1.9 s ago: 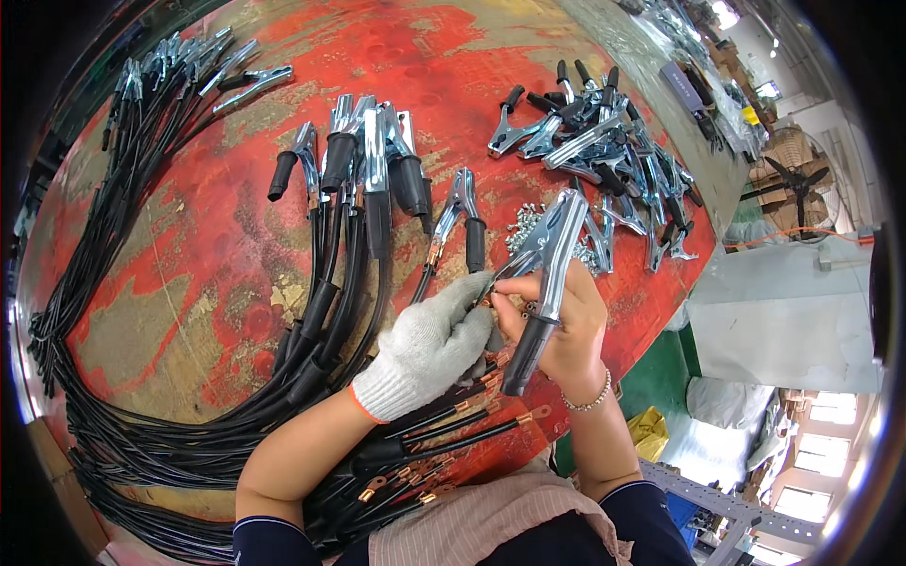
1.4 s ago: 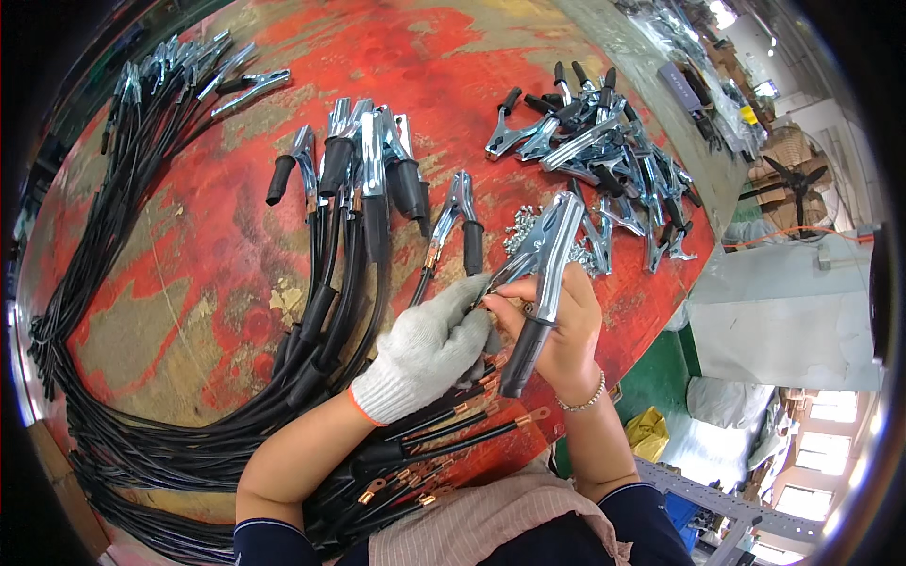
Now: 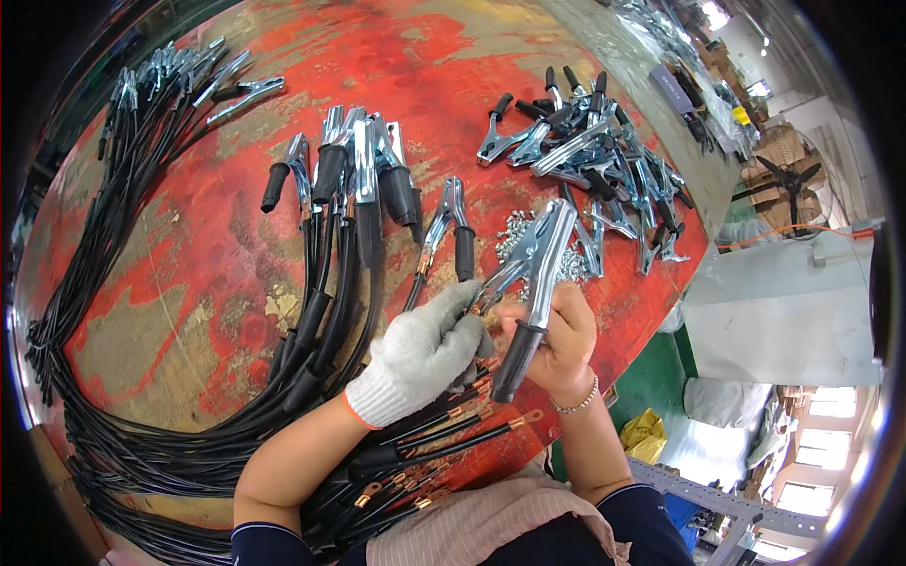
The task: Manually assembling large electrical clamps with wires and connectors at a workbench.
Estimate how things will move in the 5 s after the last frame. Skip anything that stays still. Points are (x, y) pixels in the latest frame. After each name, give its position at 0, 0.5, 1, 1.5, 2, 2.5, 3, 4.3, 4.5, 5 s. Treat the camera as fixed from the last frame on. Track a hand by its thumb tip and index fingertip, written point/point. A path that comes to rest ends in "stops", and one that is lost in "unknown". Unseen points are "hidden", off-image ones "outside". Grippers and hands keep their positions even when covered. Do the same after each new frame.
silver clamp with black grip: (537, 283) (530, 282) (462, 210) (457, 222) stops
silver clamp with black grip: (614, 225) (614, 225) (614, 225) (606, 206) (675, 274) (602, 356) (584, 388) (584, 392) (587, 394) (494, 279)
black cable with copper lug: (334, 430) (328, 419) (301, 379) hidden hidden hidden hidden hidden hidden hidden
black cable with copper lug: hidden hidden hidden (446, 359) (436, 350) (448, 332) (463, 368) (478, 372) (478, 374) (428, 317)
left hand: (472, 322)/(475, 290) (471, 320)/(471, 288) (423, 282)/(400, 228) (440, 370)/(431, 355) (439, 365)/(434, 340) (459, 344)/(451, 347) (481, 380)/(456, 388) (481, 381)/(468, 376) (478, 381)/(470, 377) (464, 309)/(468, 316)
right hand: (495, 324)/(497, 302) (489, 327)/(494, 300) (611, 248)/(619, 220) (611, 230)/(614, 215) (658, 290)/(646, 260) (633, 349)/(612, 310) (605, 385)/(582, 335) (597, 395)/(583, 342) (596, 401)/(583, 347) (527, 285)/(525, 276)

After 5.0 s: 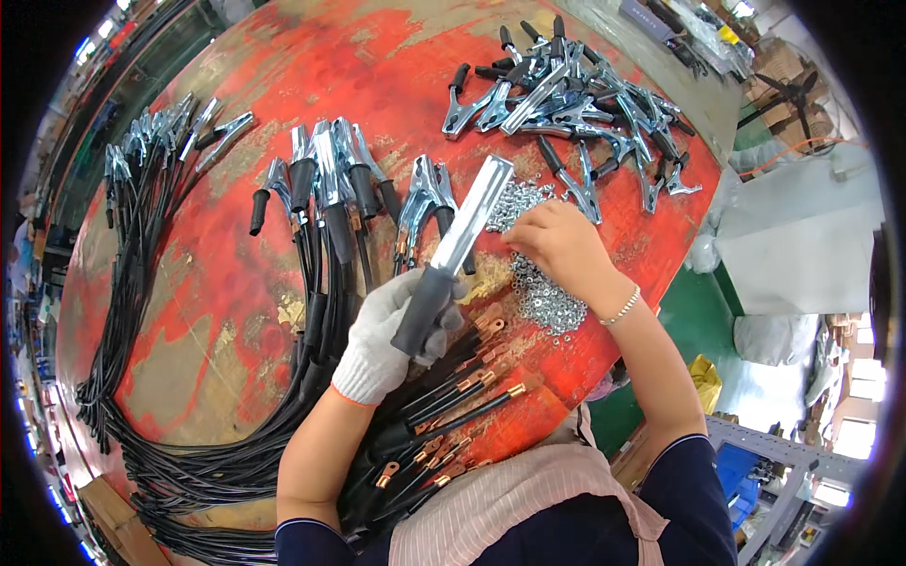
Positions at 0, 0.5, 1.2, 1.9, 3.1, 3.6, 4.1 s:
silver clamp with black grip: (456, 248) (492, 268) (548, 317) (464, 252) (512, 271) stops
black cable with copper lug: (411, 297) (458, 288) (483, 314) (439, 280) (462, 305) stops
left hand: (441, 283)/(453, 288) (449, 297)/(462, 292) (475, 328)/(479, 321) (440, 286)/(454, 273) (459, 319)/(465, 288) stops
right hand: (519, 248)/(514, 238) (500, 240)/(501, 235) (510, 302)/(501, 303) (525, 296)/(527, 291) (479, 301)/(480, 286) (476, 301)/(476, 285) (469, 304)/(472, 286)

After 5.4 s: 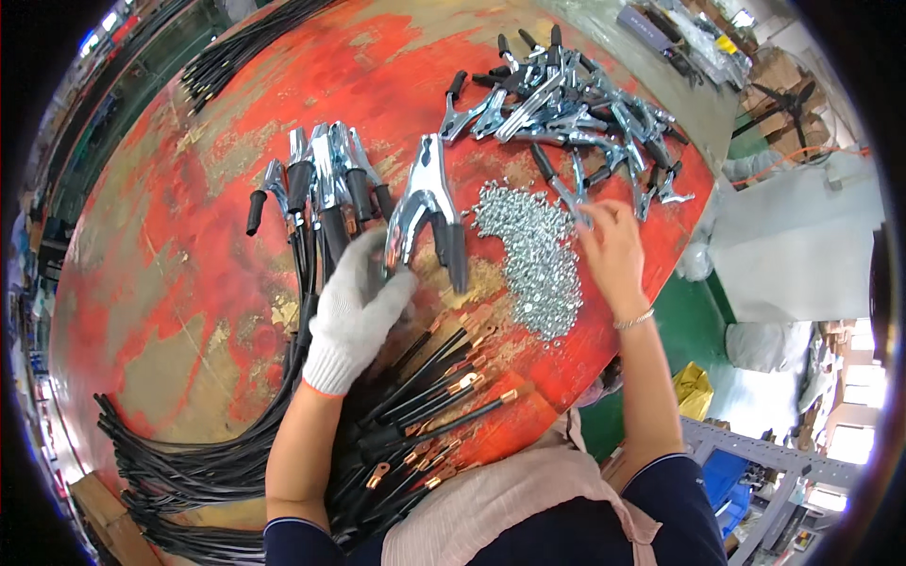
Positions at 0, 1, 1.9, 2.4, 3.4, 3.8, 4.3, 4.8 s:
silver clamp with black grip: (429, 207) (451, 217) stops
silver clamp with black grip: (569, 191) (605, 243) (549, 331) (547, 333) (459, 262) (509, 282) (550, 322) (557, 325)
black cable with copper lug: (385, 276) (401, 297) (401, 297) (401, 297) hidden hidden hidden hidden
black cable with copper lug: hidden (393, 337) (459, 342) (464, 341) (422, 287) (450, 303) (474, 324) (486, 331)
left hand: (406, 275)/(389, 237) (391, 346)/(388, 329) (459, 352)/(450, 332) (469, 352)/(459, 339) (426, 286)/(443, 285) (449, 311)/(450, 301) (467, 337)/(474, 325) (467, 338)/(484, 295)
right hand: (581, 227)/(583, 207) (645, 266)/(615, 240) (596, 320)/(555, 282) (592, 323)/(553, 290) (578, 215)/(579, 207) (570, 208)/(571, 205) (501, 299)/(497, 289) (522, 297)/(499, 313)

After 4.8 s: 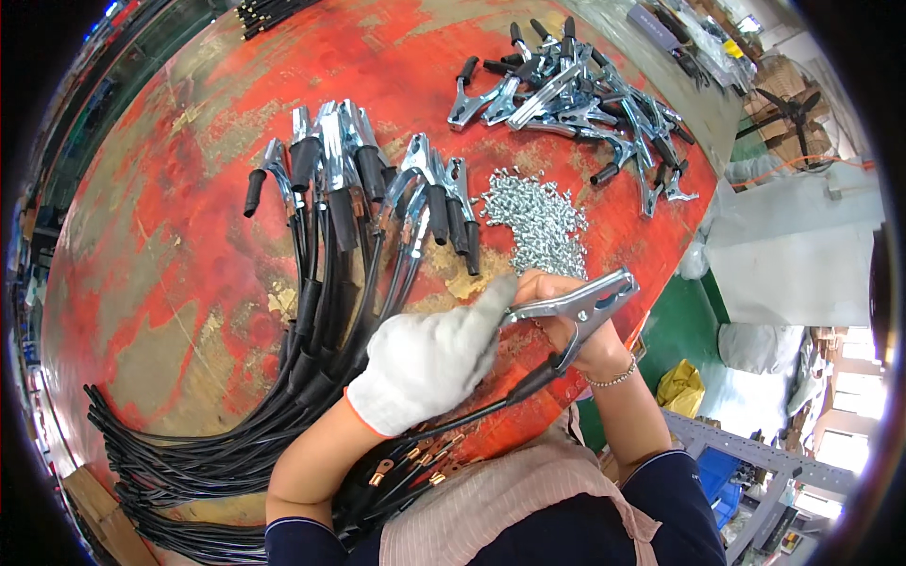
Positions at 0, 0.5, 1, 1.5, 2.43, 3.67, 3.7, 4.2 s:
silver clamp with black grip: (573, 320) (464, 238) (512, 255) (513, 254) (510, 253) (504, 253) (505, 253) (395, 183)
black cable with copper lug: (498, 324) (436, 271) (463, 292) (462, 291) (461, 290) (456, 291) (457, 291) (360, 274)
left hand: (478, 331)/(498, 287) (436, 280)/(447, 264) (462, 304)/(465, 273) (466, 308)/(472, 277) (464, 307)/(468, 279) (461, 305)/(462, 273) (459, 305)/(462, 273) (383, 270)/(340, 208)
right hand: (536, 289)/(510, 305) (524, 296)/(532, 291) (522, 284)/(530, 274) (485, 290)/(483, 274) (473, 290)/(479, 274) (488, 309)/(482, 280) (485, 309)/(479, 280) (614, 185)/(603, 161)

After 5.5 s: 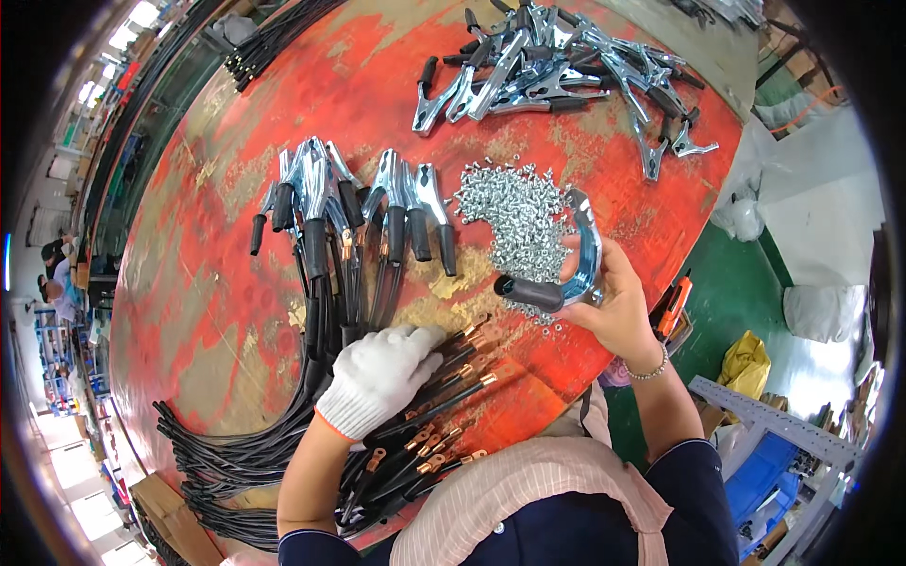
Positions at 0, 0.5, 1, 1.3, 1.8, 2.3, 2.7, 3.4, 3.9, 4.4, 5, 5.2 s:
silver clamp with black grip: (569, 269) (591, 242) (565, 273) (532, 313) (522, 320) (526, 322) (462, 264) (533, 308) (533, 315) (451, 249) (471, 253) (479, 257)
black cable with copper lug: (450, 340) (413, 321) (444, 305) (466, 318) (462, 320) (471, 316) (426, 293) (466, 315) (465, 317) (422, 282) (438, 284) (446, 287)
left hand: (434, 358)/(433, 338) (408, 332)/(404, 315) (438, 317)/(444, 310) (464, 333)/(456, 328) (460, 330)/(454, 330) (462, 327)/(469, 309) (439, 292)/(455, 285) (457, 329)/(464, 307) (458, 329)/(467, 308) (419, 284)/(425, 259) (430, 290)/(439, 262) (435, 297)/(446, 268)
right hand: (554, 315)/(563, 238) (605, 284)/(611, 239) (617, 252)/(585, 230) (559, 292)/(551, 264) (548, 311)/(546, 275) (540, 314)/(542, 275) (561, 181)/(553, 171) (496, 263)/(497, 256) (495, 294)/(492, 295) (525, 296)/(520, 285) (521, 313)/(520, 302) (516, 310)/(520, 302)

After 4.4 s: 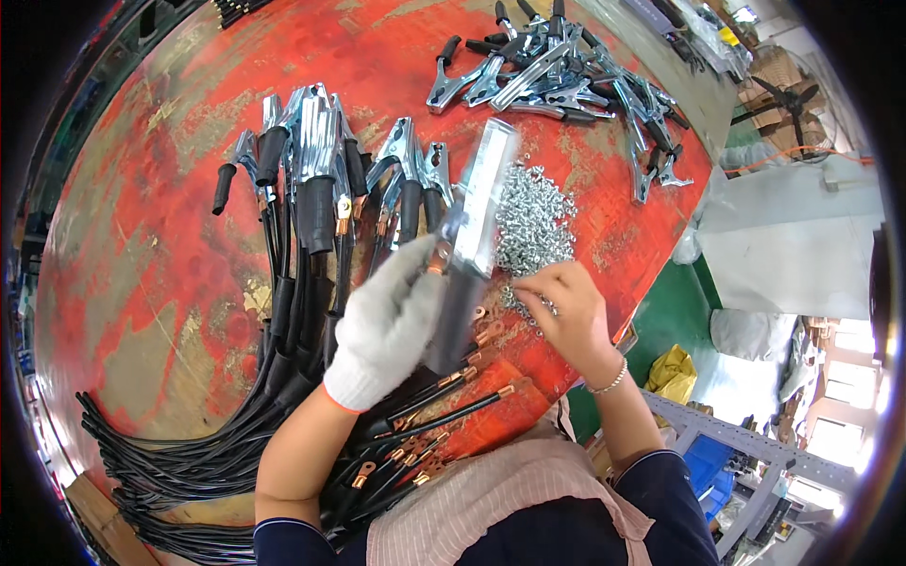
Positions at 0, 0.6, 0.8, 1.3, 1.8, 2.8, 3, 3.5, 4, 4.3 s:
silver clamp with black grip: (473, 238) (490, 245) (497, 251) (533, 256) (534, 257) (532, 257) (528, 258) (474, 240) (417, 194) (397, 165)
black cable with copper lug: (432, 270) (446, 275) (453, 279) (464, 284) (463, 288) (466, 286) (462, 286) (414, 274) hidden hidden
left hand: (433, 273)/(434, 245) (441, 280)/(446, 251) (443, 289)/(450, 258) (465, 301)/(466, 264) (463, 300)/(461, 264) (464, 300)/(467, 262) (463, 302)/(465, 263) (415, 284)/(413, 239) (399, 293)/(390, 222) (366, 275)/(372, 220)
right hand: (524, 296)/(524, 285) (512, 312)/(515, 302) (509, 309)/(517, 302) (484, 282)/(487, 267) (475, 288)/(488, 272) (497, 307)/(489, 278) (496, 311)/(493, 286) (504, 299)/(515, 293) (631, 199)/(649, 182) (636, 191)/(645, 179)

